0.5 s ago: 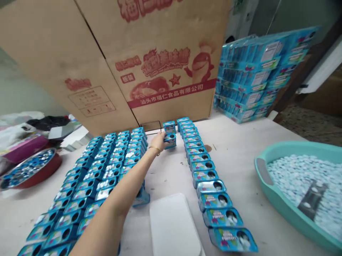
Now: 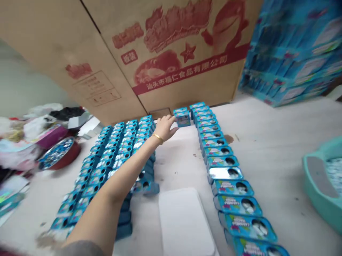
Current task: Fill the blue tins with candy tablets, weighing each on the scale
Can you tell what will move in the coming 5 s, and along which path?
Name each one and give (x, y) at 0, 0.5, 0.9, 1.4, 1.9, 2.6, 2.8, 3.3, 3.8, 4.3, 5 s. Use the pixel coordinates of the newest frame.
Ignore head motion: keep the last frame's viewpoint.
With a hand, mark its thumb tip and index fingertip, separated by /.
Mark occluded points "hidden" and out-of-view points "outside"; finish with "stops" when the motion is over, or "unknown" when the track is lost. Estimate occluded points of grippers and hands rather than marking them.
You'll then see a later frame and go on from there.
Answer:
blue candy tin: (146, 188) (151, 192) (190, 232) (188, 233) (188, 233) (197, 250) outside (178, 248) (181, 223) (184, 222) (184, 222)
left hand: (177, 130)/(176, 124) (149, 202)/(150, 198) (193, 249)/(190, 230) outside outside (189, 255)/(192, 237) outside outside (185, 238)/(175, 213) outside outside

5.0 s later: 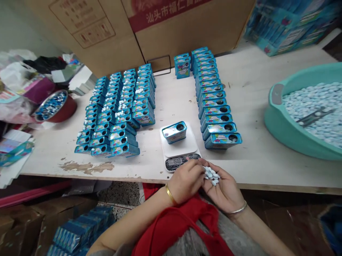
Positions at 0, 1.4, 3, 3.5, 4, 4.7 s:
blue candy tin: (175, 132) (176, 131) (175, 78) (180, 65) (183, 70) (183, 70)
blue candy tin: (144, 117) (144, 117) (144, 117) (144, 117) (144, 116) (177, 134)
handful of white candy tablets: (212, 176) (222, 170) hidden hidden (215, 168) (213, 187)
left hand: (206, 175)/(207, 175) (168, 137)/(168, 129) (176, 79)/(178, 71) (178, 74)/(177, 68) (144, 120)/(145, 119) (209, 185)/(207, 173)
right hand: (208, 164)/(203, 157) (218, 159)/(210, 157) unknown

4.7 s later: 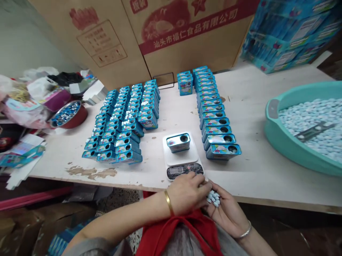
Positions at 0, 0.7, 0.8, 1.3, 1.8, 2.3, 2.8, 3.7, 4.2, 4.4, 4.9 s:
blue candy tin: (178, 143) (178, 143) (178, 143) (178, 145) (171, 146) (178, 143) (177, 142) (177, 142) (175, 145) (174, 146) (174, 141)
handful of white candy tablets: (214, 198) (212, 194) (207, 186) (194, 162) (191, 160) (204, 162) (215, 177) (204, 177) (195, 161) (194, 161) (207, 169)
left hand: (209, 195)/(208, 182) (210, 197)/(209, 186) (195, 174)/(186, 153) (175, 152)/(181, 150) (170, 155)/(175, 149) (180, 149)/(175, 140) (156, 143)/(154, 134) (175, 152)/(162, 136) (171, 152)/(179, 145) (170, 152)/(177, 144) (176, 150)/(171, 135)
right hand: (205, 183)/(203, 180) (205, 182)/(201, 176) (203, 176)/(197, 170) (194, 151)/(191, 148) (190, 150)/(189, 147) (204, 154)/(200, 148) (214, 169)/(208, 161) (204, 168)/(197, 161) (195, 151)/(192, 147) (195, 152)/(191, 147) (208, 161)/(202, 155)

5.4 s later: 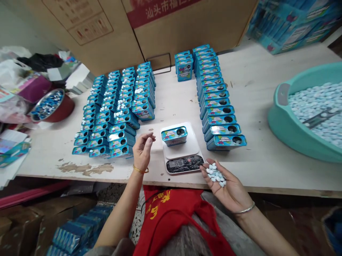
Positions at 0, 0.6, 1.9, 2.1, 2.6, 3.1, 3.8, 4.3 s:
blue candy tin: (175, 136) (175, 134) (184, 74) stops
blue candy tin: (143, 111) (143, 111) (142, 110) (159, 122) (179, 135) (179, 135) (180, 137) (174, 138)
handful of white candy tablets: (216, 175) (212, 177) (213, 180) (216, 184) (218, 189) (215, 184) (193, 154) (192, 150)
left hand: (150, 139)/(153, 134) (174, 141)/(174, 124) (145, 116)/(147, 113) (161, 123)/(160, 121) (178, 129)/(175, 120) (158, 136)/(156, 128) (175, 143)/(185, 139) (169, 143)/(173, 133)
right hand: (214, 164)/(209, 160) (208, 165)/(205, 161) (207, 172)/(202, 167) (210, 175)/(204, 170) (212, 181)/(205, 174) (210, 175)/(204, 170) (192, 141)/(189, 138) (193, 141)/(191, 136)

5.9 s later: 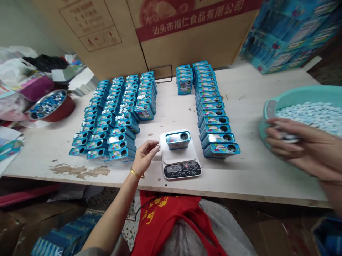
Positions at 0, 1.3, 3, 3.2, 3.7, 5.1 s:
blue candy tin: (144, 112) (144, 112) (144, 109) (146, 111) (182, 142) (179, 149)
handful of white candy tablets: (289, 137) (213, 143) hidden hidden (232, 184) (191, 166)
left hand: (159, 148)/(159, 143) (152, 156)/(152, 154) (147, 111)/(144, 107) (147, 114)/(147, 113) (184, 144)/(183, 138) (172, 152)/(181, 149)
right hand: (262, 124)/(254, 122) (200, 132)/(199, 135) unknown

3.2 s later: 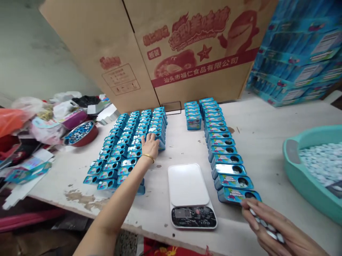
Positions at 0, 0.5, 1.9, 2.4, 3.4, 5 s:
blue candy tin: (158, 142) (193, 182) (189, 192) (184, 188) (189, 178) (190, 140)
handful of white candy tablets: hidden outside (205, 214) (201, 207) (230, 247) (230, 237)
left hand: (158, 145)/(159, 145) (195, 185)/(194, 178) (182, 193)/(191, 192) (176, 192)/(185, 189) outside/(232, 252) (189, 143)/(190, 135)

